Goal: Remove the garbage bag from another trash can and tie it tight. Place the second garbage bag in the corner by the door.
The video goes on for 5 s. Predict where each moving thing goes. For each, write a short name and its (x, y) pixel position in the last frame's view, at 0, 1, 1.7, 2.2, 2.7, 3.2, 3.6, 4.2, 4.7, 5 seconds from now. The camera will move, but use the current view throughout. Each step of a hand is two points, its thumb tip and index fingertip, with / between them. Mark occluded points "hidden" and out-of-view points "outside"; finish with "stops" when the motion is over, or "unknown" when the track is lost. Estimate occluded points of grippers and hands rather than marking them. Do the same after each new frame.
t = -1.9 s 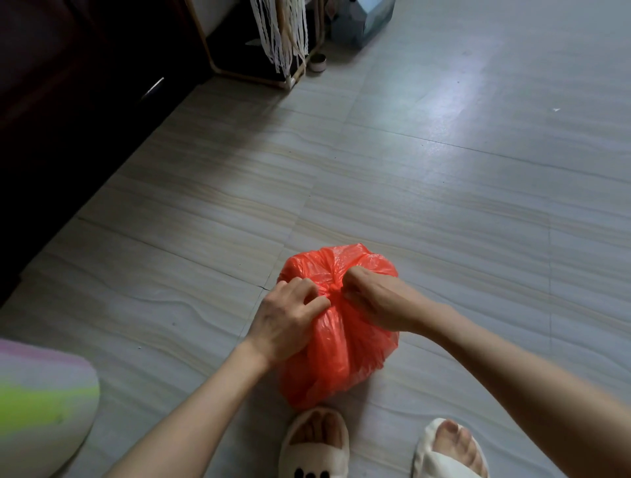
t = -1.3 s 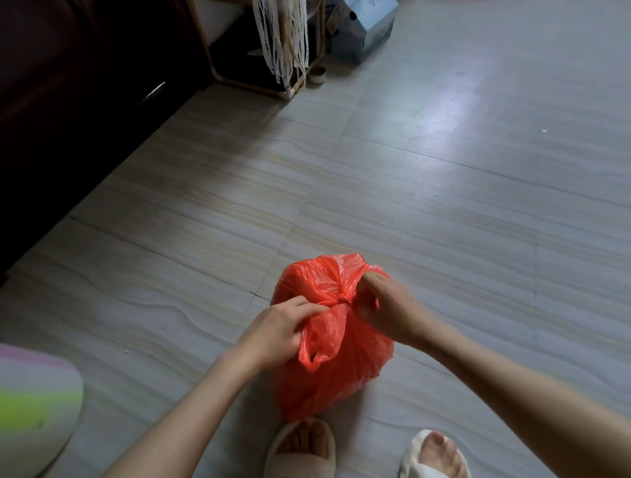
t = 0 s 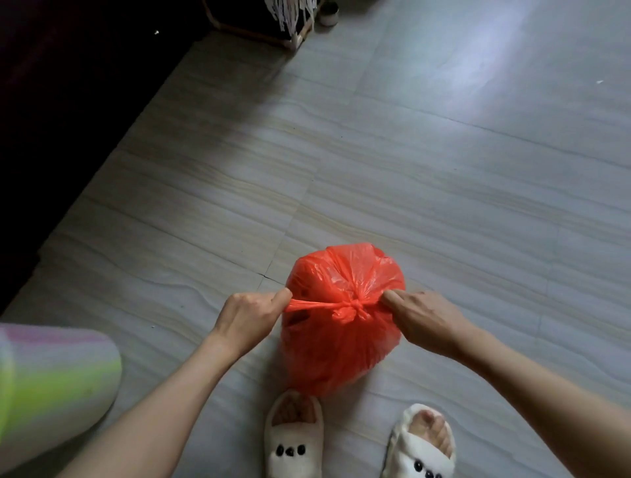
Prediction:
red plastic garbage bag: (341, 315) hidden hidden hidden hidden hidden hidden outside outside outside

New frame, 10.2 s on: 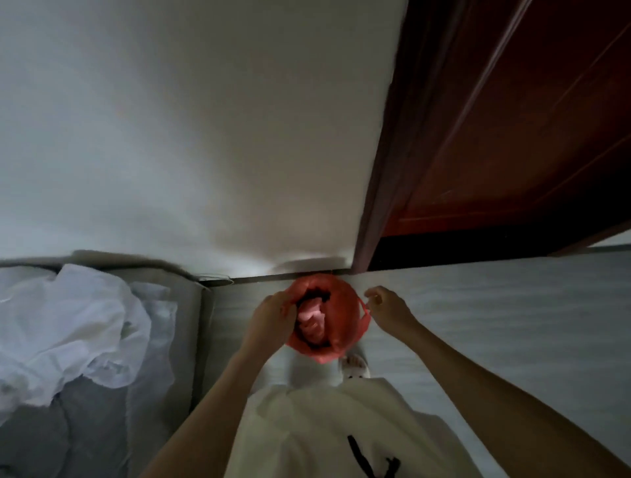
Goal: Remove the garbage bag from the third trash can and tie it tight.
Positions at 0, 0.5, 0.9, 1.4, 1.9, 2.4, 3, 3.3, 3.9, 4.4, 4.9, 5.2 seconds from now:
red plastic garbage bag: (323, 317) (323, 317) (317, 322) (321, 316) (314, 325) (318, 322) (318, 321) (320, 321) (316, 328) (315, 321) (329, 310) (370, 352)
left hand: (289, 304)/(294, 299) (289, 286)/(296, 282) (321, 291)/(326, 282) (326, 276)/(324, 274) (308, 317)/(311, 305) (287, 343)/(292, 339) (287, 315)/(289, 313) (292, 311)/(293, 303) (297, 335)/(301, 330) (281, 306)/(283, 304) (284, 290)/(286, 282) (322, 314)/(325, 299)
right hand: (371, 299)/(363, 295) (353, 329)/(356, 323) (352, 321)/(359, 314) (354, 296)/(356, 294) (328, 338)/(337, 320) (318, 362)/(320, 349) (326, 339)/(332, 323) (329, 342)/(339, 343) (310, 335)/(311, 313) (313, 325)/(313, 320) (358, 320)/(362, 310) (385, 361)/(383, 357)

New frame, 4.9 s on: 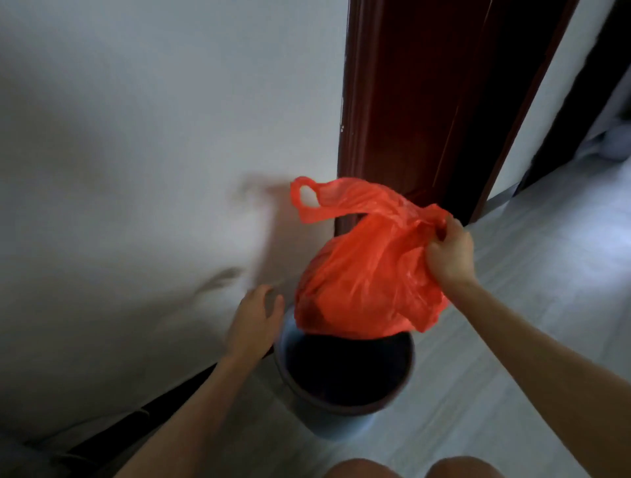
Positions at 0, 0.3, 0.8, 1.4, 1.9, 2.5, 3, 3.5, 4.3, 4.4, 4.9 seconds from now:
red plastic garbage bag: (371, 276) (477, 287) (572, 444) outside outside outside outside outside outside outside outside
left hand: (278, 297)/(273, 287) (374, 262)/(359, 249) (540, 337)/(522, 339) outside (628, 367)/(630, 363) outside/(597, 419) (603, 394)/(619, 397) (614, 413)/(624, 418) outside (627, 418)/outside (608, 421)/(627, 433)
right hand: (433, 231)/(425, 219) (514, 261)/(506, 260) (610, 412)/(596, 401) outside outside outside outside outside outside outside outside

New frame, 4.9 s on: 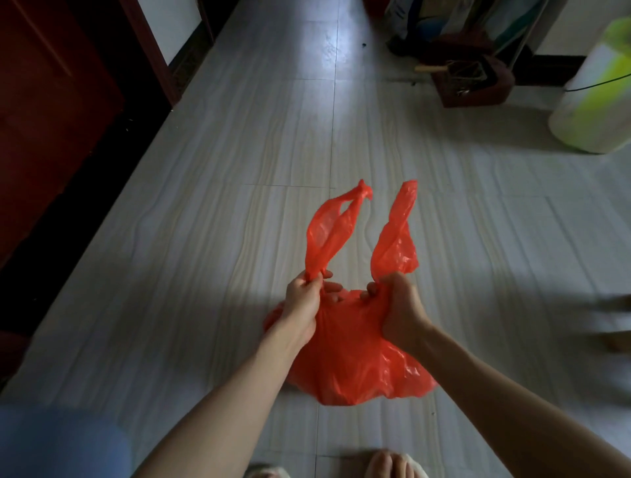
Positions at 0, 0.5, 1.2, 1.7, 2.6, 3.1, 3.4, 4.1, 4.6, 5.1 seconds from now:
red plastic garbage bag: (351, 349) (354, 346) (341, 345) (339, 349) (338, 345) (340, 354) (334, 344) (339, 320) (336, 325) (321, 313)
left hand: (319, 272)/(331, 276) (323, 280)/(332, 285) (336, 278)/(345, 287) (312, 258)/(329, 277) (335, 290)/(333, 280) (331, 294)/(335, 283) (313, 263)/(320, 281) (258, 292)/(264, 297) (293, 292)/(293, 285) (276, 259)/(286, 264)
right hand: (373, 281)/(377, 290) (377, 286)/(372, 291) (349, 275)/(353, 278) (332, 286)/(346, 276) (361, 295)/(347, 281) (334, 296)/(322, 300) (340, 285)/(333, 289) (404, 297)/(398, 300) (372, 271)/(364, 275) (373, 303)/(379, 307)

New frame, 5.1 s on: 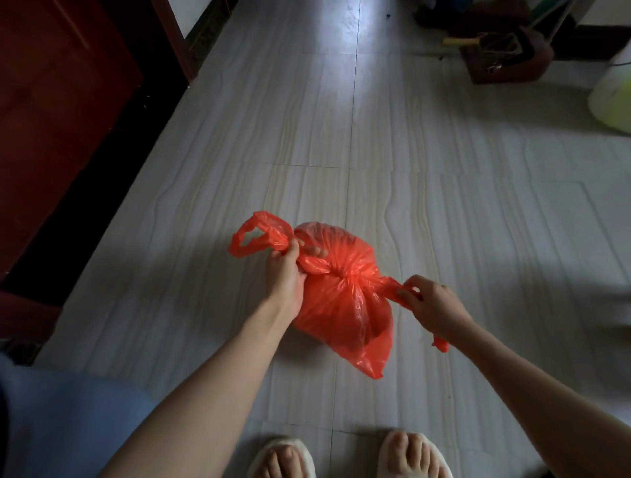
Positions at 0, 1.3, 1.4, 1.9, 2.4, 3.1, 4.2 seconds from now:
red plastic garbage bag: (341, 294) (363, 330) (361, 323) (348, 274) (342, 290) (348, 313) (332, 312)
left hand: (297, 239)/(308, 244) (347, 276)/(348, 291) unknown
right hand: (394, 286)/(400, 291) (423, 241)/(408, 246) (427, 233)/(413, 238) (378, 270)/(376, 293) (403, 263)/(385, 245) (350, 282)/(350, 263) (354, 285)/(352, 282)

